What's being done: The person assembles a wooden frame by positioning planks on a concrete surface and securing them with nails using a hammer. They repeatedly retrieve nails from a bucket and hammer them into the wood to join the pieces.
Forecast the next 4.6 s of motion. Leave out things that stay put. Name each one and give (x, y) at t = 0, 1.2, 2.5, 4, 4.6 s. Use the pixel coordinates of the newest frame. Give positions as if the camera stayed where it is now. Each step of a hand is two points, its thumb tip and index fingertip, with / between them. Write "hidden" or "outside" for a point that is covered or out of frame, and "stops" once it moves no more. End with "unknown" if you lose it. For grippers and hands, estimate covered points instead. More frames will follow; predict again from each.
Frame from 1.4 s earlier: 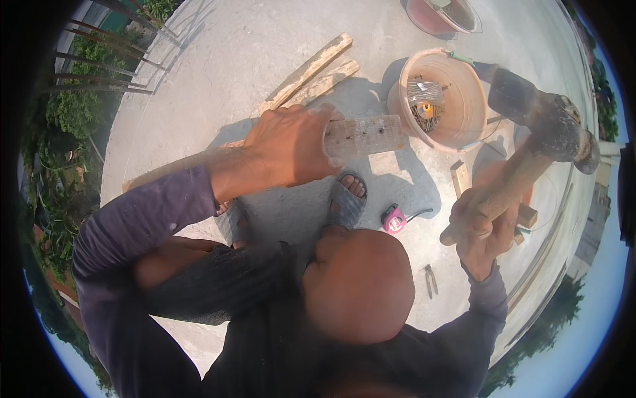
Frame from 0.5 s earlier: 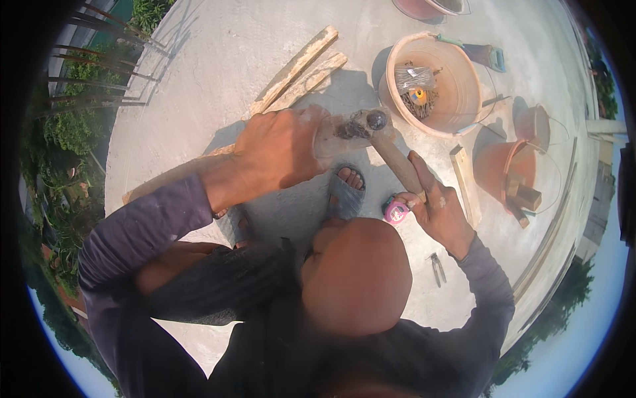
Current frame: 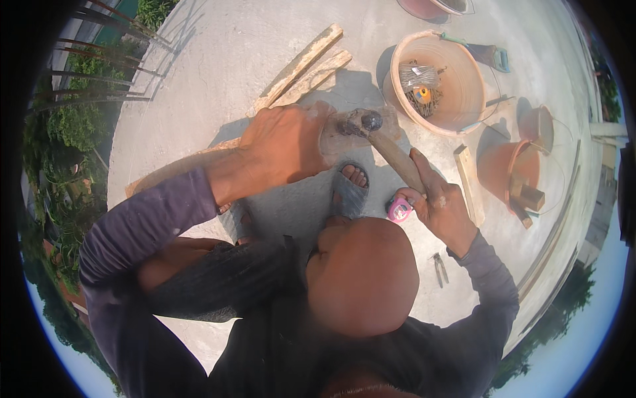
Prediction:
hammer with wooden handle: (394, 156) (392, 187) (369, 191) hidden hidden
U-shaped wooden frame: (263, 149) (263, 149) (268, 196) (241, 132) (235, 108)
left hand: (323, 155)/(314, 119) (172, 143)/(160, 139) (194, 206)/(173, 180) (192, 163)/(182, 163) (184, 152)/(176, 152)
right hand: (401, 199)/(416, 150) (388, 213)/(399, 205) (295, 133)/(306, 97) (238, 67)/(251, 44) (225, 57)/(232, 38)

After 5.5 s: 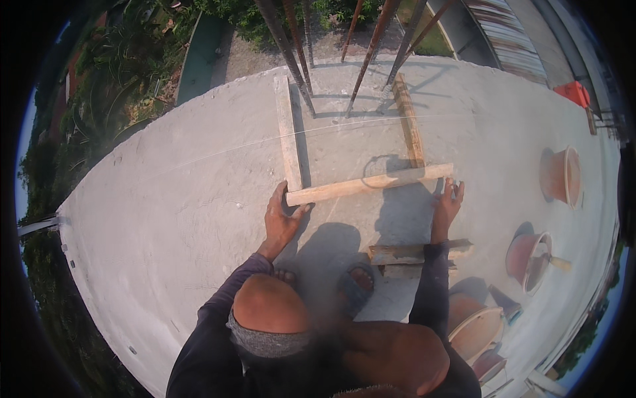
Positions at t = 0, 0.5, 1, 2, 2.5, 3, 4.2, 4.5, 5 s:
U-shaped wooden frame: (371, 183) (369, 162) (363, 133) (360, 133) (359, 134) (360, 133) (360, 134) (361, 131) (361, 125)
left hand: (307, 208)/(284, 181) (304, 182)/(286, 160) (295, 154)/(278, 138) (293, 154)/(278, 141) (291, 153)/(274, 140) (292, 153)/(278, 140) (288, 154)/(272, 141) (289, 151)/(275, 139) (305, 146)/(285, 135)
right hand: (450, 181)/(461, 181) (444, 143)/(447, 146) (437, 119)/(438, 121) (440, 125)/(443, 120) (439, 127)/(443, 123) (438, 126)/(442, 123) (434, 130)/(437, 124) (435, 126)/(440, 122) (443, 120)/(441, 116)

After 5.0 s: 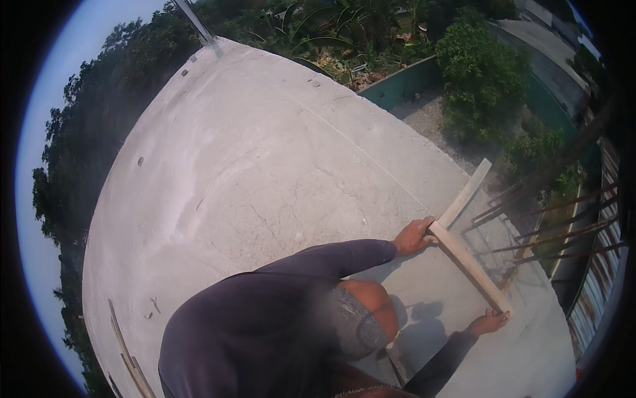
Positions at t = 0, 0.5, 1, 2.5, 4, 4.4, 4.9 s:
left hand: (438, 242)/(435, 221) (430, 235)/(429, 216) (427, 231)/(427, 211) (428, 233)/(426, 211) outside outside outside
right hand: (509, 314)/(508, 311) (502, 311)/(504, 311) (499, 308)/(501, 309) (501, 308)/(504, 313) (284, 376)/(291, 390) (289, 376)/(298, 393) (294, 385)/(303, 393)

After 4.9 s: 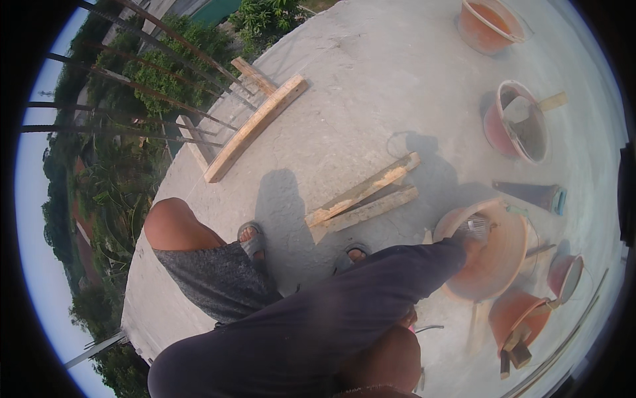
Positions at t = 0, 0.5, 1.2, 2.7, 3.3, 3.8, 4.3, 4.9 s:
hammer with wooden handle: hidden hidden (384, 315) (393, 268) (316, 156) (289, 123) (299, 150) (320, 202)
left hand: (461, 266)/(464, 265) (468, 269)/(474, 265) (491, 241)/(490, 237) (271, 102)/(270, 96) (270, 118)/(270, 116) (270, 118)/(270, 117) (258, 110)/(261, 110) (476, 258)/(477, 252)
right hand: (401, 307)/(416, 296) (400, 305)/(412, 297) (381, 309)/(393, 306) (382, 280)/(390, 266) (309, 182)/(329, 168) (293, 149)/(302, 125) (298, 181)/(314, 170) (315, 222)/(325, 210)

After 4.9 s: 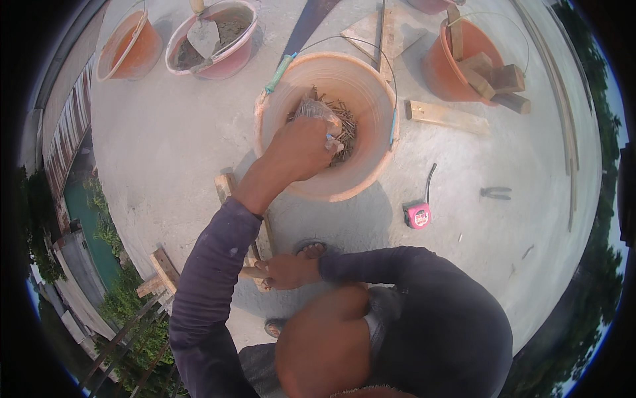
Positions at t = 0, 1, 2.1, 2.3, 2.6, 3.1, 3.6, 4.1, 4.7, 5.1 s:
hammer with wooden handle: (252, 273) (256, 245) (190, 281) (190, 277) (189, 280) (191, 281) (189, 283) (275, 260) (280, 267) (277, 257)
steel nail: hidden (141, 254) (185, 287) (184, 287) (185, 288) (186, 287) (186, 287) hidden hidden hidden
left hand: (328, 141)/(326, 134) (140, 261)/(138, 251) (187, 283)/(168, 291) (187, 284)/(169, 291) (186, 283)/(168, 292) (187, 282)/(169, 290) (189, 284)/(170, 292) (187, 211)/(184, 206) (334, 150)/(340, 147) (320, 149)/(323, 146)
right hand: (268, 283)/(263, 267) (273, 261)/(266, 246) (204, 285)/(188, 270) (207, 283)/(189, 268) (206, 284)/(187, 270) (207, 283)/(190, 268) (208, 289)/(193, 269) (295, 283)/(283, 256) (297, 286)/(283, 260) (298, 279)/(286, 253)

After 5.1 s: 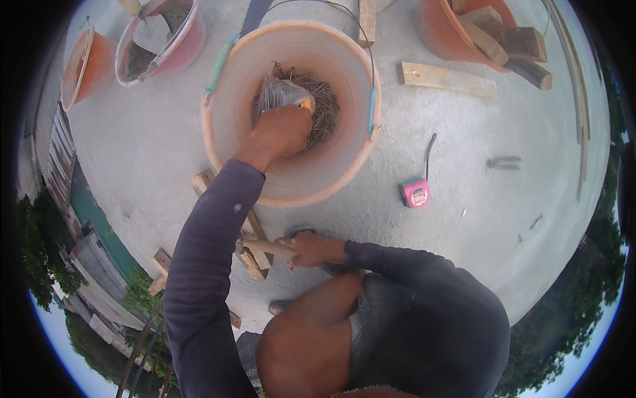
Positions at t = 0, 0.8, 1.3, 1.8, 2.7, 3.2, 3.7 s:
clear plastic bag of nails: (281, 97) (271, 127) (264, 152) (264, 152) (264, 152) (264, 152) hidden
left hand: (296, 131)/(300, 126) (279, 153)/(277, 148) (282, 120)/(282, 103) (288, 116)/(283, 111) (288, 124)/(285, 122) (275, 107)/(273, 98) (274, 123)/(272, 118)

